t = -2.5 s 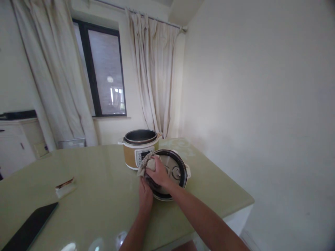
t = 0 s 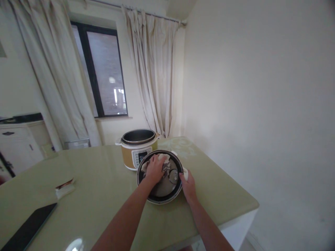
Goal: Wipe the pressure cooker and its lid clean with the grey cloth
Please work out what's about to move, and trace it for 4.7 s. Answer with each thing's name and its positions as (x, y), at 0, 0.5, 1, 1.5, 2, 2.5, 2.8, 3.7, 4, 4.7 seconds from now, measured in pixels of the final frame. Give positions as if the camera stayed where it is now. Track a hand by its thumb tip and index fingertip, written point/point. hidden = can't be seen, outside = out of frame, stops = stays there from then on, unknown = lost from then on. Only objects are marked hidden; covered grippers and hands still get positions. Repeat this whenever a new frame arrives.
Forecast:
grey cloth: (160, 165) (167, 175) (157, 171) (167, 168) (165, 180) (154, 171) (164, 170) (156, 169) (163, 175) (151, 172)
left hand: (162, 169)/(165, 158) (175, 181)/(177, 171) (154, 175)/(163, 170) (170, 170)/(172, 160) (167, 186)/(171, 177) (152, 167)/(158, 163) (167, 164)/(168, 157) (155, 166)/(161, 160) (165, 177)/(170, 171) (149, 168)/(156, 163)

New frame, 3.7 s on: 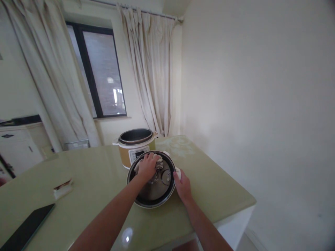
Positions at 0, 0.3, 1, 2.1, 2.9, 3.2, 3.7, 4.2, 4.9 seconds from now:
grey cloth: (153, 169) (161, 174) (149, 172) (152, 168) (155, 183) (145, 176) (160, 173) (142, 200) (157, 172)
left hand: (152, 166)/(158, 159) (163, 176)/(167, 170) (146, 168)/(153, 162) (150, 162)/(156, 158) (153, 189)/(160, 180) (142, 174)/(149, 172) (165, 172)/(167, 166) (147, 209)/(152, 194) (160, 175)/(166, 168)
right hand: (174, 172)/(173, 170) (175, 172)/(173, 170) (174, 172)/(173, 169) (174, 173)/(173, 170) (171, 174)/(171, 170) (171, 174)/(171, 170) stops

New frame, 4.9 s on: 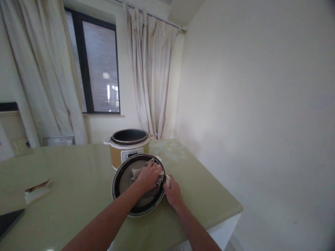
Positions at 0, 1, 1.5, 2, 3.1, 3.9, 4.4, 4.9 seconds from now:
round pressure cooker lid: (139, 185) (139, 184) (140, 183) (144, 181) (143, 182) (144, 182) (145, 180) (145, 180)
grey cloth: (150, 175) (136, 172) (135, 173) (148, 184) (143, 190) (139, 177) (148, 190) (152, 185)
left hand: (153, 178)/(160, 171) (129, 177)/(141, 167) (132, 177)/(142, 166) (149, 194)/(158, 180) (147, 195)/(154, 191) (138, 177)/(144, 167) (148, 202)/(155, 190) (154, 189)/(159, 182)

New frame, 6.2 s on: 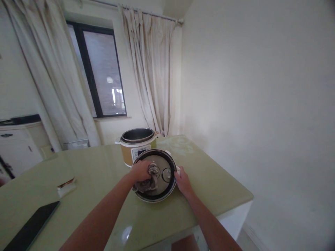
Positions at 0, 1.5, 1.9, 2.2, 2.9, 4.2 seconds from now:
grey cloth: (148, 178) (157, 171) (156, 172) (156, 172) (157, 175) (155, 186)
left hand: (150, 177)/(153, 170) (158, 169)/(160, 162) (158, 170)/(160, 163) (158, 171)/(160, 163) (159, 175)/(162, 168) (160, 183)/(163, 180)

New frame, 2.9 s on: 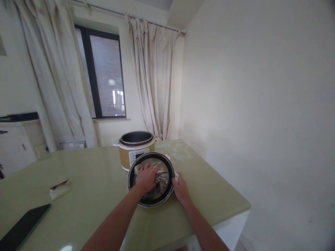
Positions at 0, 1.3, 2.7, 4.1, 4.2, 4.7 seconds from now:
round pressure cooker lid: (151, 179) (148, 184) (149, 184) (187, 159) stops
grey cloth: (154, 178) (152, 190) (156, 185) (128, 183) stops
left hand: (156, 179)/(160, 171) (157, 187)/(160, 184) (162, 186)/(165, 184) (126, 179)/(124, 173) stops
right hand: (173, 177)/(172, 175) (171, 180)/(171, 175) (172, 179)/(171, 177) (196, 165)/(203, 167) (196, 165)/(203, 166) (190, 165)/(197, 160)

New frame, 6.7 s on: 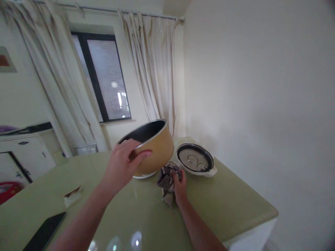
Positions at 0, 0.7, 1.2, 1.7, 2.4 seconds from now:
grey cloth: (169, 181) (167, 182) (155, 193) (147, 182) (178, 197)
gold inner pot with dark lining: (147, 147) (155, 194) (158, 191) (163, 191) (159, 192)
left hand: (149, 150)/(142, 151) (166, 213)/(164, 218) (168, 216)/(162, 215) (172, 214)/(162, 215) (170, 209)/(161, 199)
right hand: (173, 172)/(176, 168) (174, 182)/(174, 170) (166, 210)/(152, 204) (149, 197)/(147, 197) (165, 204)/(168, 198)

